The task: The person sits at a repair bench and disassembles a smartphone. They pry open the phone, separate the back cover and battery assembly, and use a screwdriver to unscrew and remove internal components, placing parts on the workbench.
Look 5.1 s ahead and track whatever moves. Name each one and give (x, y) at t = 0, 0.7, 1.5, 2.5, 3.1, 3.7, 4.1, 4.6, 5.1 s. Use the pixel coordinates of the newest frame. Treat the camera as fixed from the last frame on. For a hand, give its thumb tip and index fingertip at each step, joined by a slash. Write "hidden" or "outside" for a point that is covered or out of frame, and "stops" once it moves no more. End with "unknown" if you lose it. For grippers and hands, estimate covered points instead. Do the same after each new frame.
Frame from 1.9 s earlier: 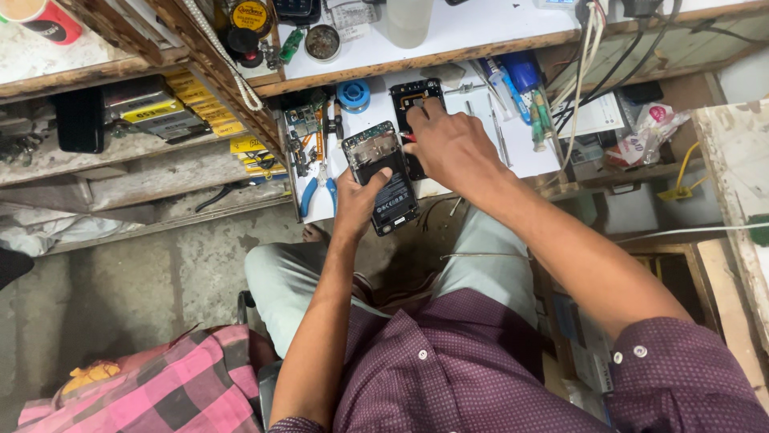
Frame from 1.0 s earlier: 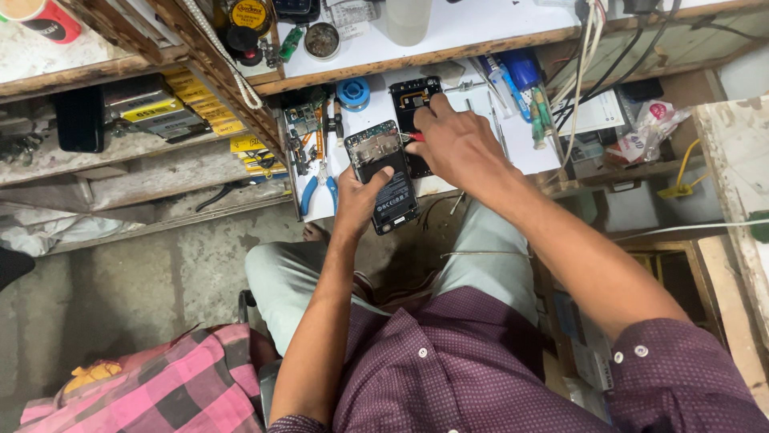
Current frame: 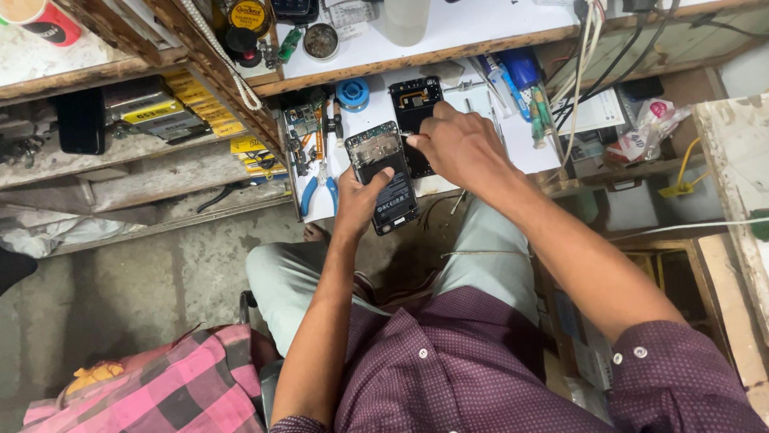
opened smartphone with exposed battery: (382, 177) (382, 178) (381, 179) (383, 179) (382, 181) (395, 221) stops
red precision screwdriver: (413, 137) (430, 141) (460, 154) (465, 154) (458, 156) (464, 158) (454, 173) (443, 190) (432, 191)
left hand: (391, 167)/(390, 153) (390, 169)/(389, 155) (390, 170)/(390, 155) (391, 170)/(390, 155) (390, 169)/(391, 156) (400, 208)/(402, 192) stops
right hand: (414, 144)/(427, 134) (424, 146)/(433, 135) (450, 164)/(447, 128) (450, 157)/(451, 129) (459, 157)/(458, 150) (457, 161)/(482, 134) (451, 177)/(469, 152) (443, 194)/(454, 183) (431, 195)/(441, 187)

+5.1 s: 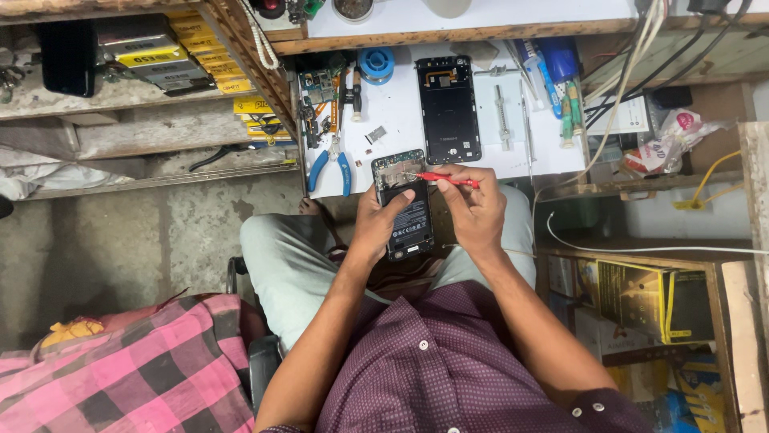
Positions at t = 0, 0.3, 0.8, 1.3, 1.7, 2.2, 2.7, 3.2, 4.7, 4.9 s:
red precision screwdriver: (445, 178) (445, 178) (438, 179) (438, 176) (438, 175) (438, 172) (429, 169) (433, 168) (439, 173) (448, 171)
right hand: (443, 182)/(455, 175) (444, 181)/(456, 174) (435, 180)/(447, 177) (427, 183)/(421, 172) (417, 178)/(419, 170) (421, 176)/(433, 159) (427, 175)/(430, 156) (427, 172)/(430, 154) (437, 177)/(432, 164) (452, 179)/(447, 166)

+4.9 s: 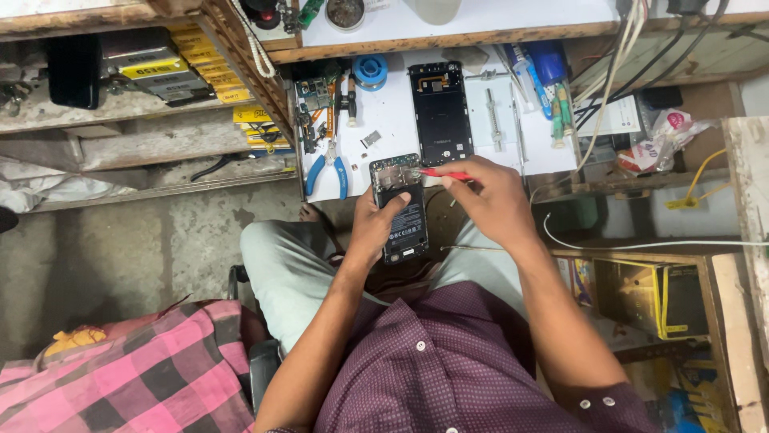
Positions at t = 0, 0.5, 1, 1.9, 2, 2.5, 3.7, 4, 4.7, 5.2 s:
red precision screwdriver: (443, 174) (475, 177) (479, 170) (484, 165) (484, 167) (482, 172) (456, 176) (440, 180) (428, 182) (428, 181)
right hand: (447, 182)/(443, 169) (482, 189)/(489, 183) (478, 183)/(476, 166) (478, 174)/(460, 132) (479, 176)/(461, 134) (475, 182)/(453, 138) (452, 183)/(450, 172) (442, 183)/(441, 172) (431, 186)/(431, 175) (429, 186)/(429, 176)

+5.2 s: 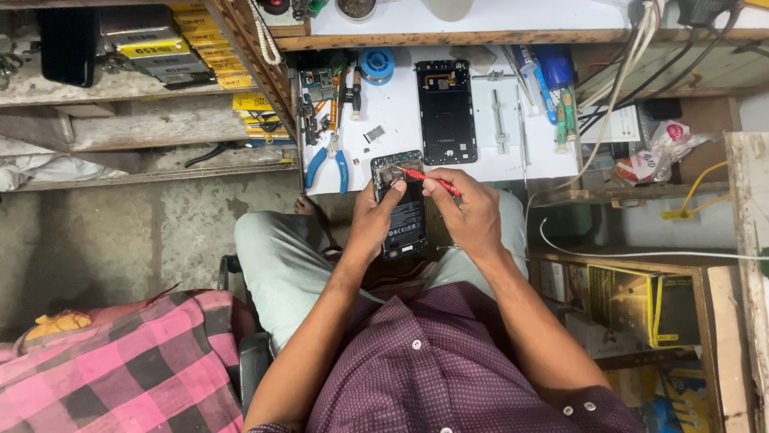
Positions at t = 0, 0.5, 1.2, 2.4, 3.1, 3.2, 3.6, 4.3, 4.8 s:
opened smartphone with exposed battery: (399, 204) (401, 206) (402, 207) (403, 166) stops
red precision screwdriver: (429, 179) (408, 172) (419, 167) (434, 122) (427, 111) (430, 113) (426, 115) (431, 122) (474, 124)
left hand: (401, 183)/(406, 176) (403, 183)/(406, 176) (402, 185)/(407, 176) (408, 138)/(413, 130) (409, 129)/(410, 125) (408, 130)/(411, 126) (407, 132)/(410, 126) (405, 134)/(408, 128) (403, 138)/(408, 132)
right hand: (429, 184)/(430, 174) (422, 184)/(411, 173) (412, 174)/(422, 154) (425, 124)/(433, 109) (425, 116)/(424, 103) (425, 114)/(426, 102) (424, 119)/(425, 102) (424, 122)/(428, 104) (472, 135)/(470, 103)

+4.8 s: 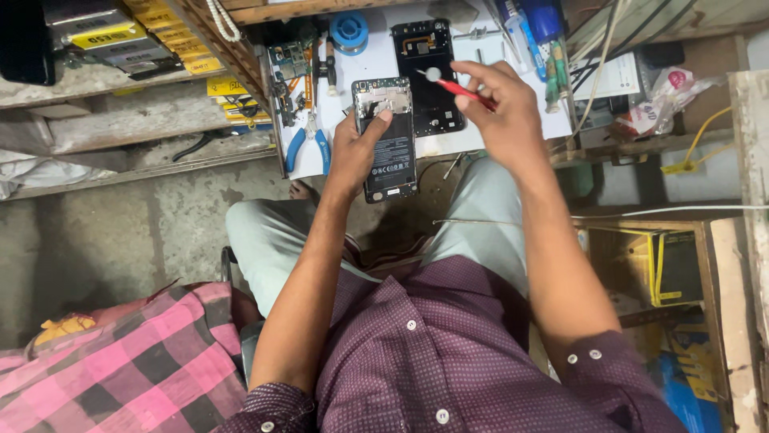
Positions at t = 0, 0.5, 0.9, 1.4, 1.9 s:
red precision screwdriver: (459, 90) (469, 113) (471, 132) (456, 129) (473, 101)
right hand: (458, 103)/(453, 68) (463, 121)/(465, 100) (461, 138)/(449, 92) (457, 144)/(434, 96) (464, 109)/(460, 91)

